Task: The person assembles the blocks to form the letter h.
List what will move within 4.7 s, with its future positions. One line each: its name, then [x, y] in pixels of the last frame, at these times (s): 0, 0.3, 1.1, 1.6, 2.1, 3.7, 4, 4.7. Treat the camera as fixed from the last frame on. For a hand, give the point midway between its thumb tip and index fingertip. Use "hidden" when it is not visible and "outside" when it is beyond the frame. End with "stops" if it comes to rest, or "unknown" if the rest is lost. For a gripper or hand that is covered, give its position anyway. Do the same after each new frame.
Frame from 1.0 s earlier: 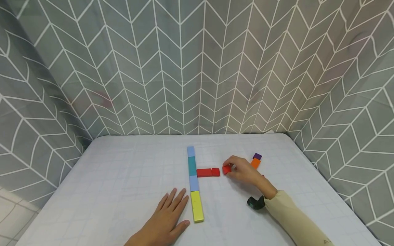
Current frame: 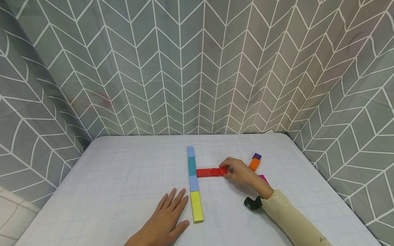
purple cube: [257, 156] [257, 156] [257, 156] [257, 157] [257, 157] [266, 157] [263, 155] [246, 162]
right hand: [221, 174] [221, 174] [227, 169] [247, 160] [258, 159] [265, 161] [262, 158] [245, 165]

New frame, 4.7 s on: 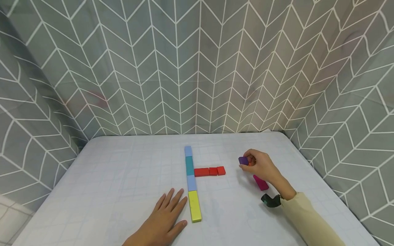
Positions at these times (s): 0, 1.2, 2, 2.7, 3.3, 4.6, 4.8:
purple cube: [243, 161] [226, 176] stops
right hand: [242, 164] [225, 181] [223, 182] [223, 181] [238, 167] [250, 164] [250, 164]

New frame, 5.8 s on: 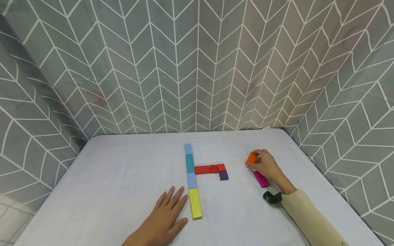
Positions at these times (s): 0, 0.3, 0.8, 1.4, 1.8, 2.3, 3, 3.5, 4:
orange rectangular block: [251, 159] [248, 158] [240, 162] [234, 171] [232, 178] [230, 184] [228, 187] stops
right hand: [250, 161] [248, 158] [239, 164] [232, 174] [230, 179] [227, 187] [225, 190] stops

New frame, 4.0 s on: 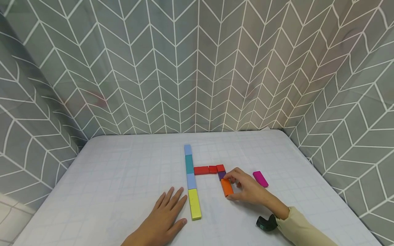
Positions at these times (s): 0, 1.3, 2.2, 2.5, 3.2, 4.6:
magenta rectangular block: [260, 179] [260, 179] [260, 179] [261, 179] [250, 181] [237, 198]
right hand: [225, 191] [226, 188] [259, 185] [260, 183] [249, 185] [233, 201]

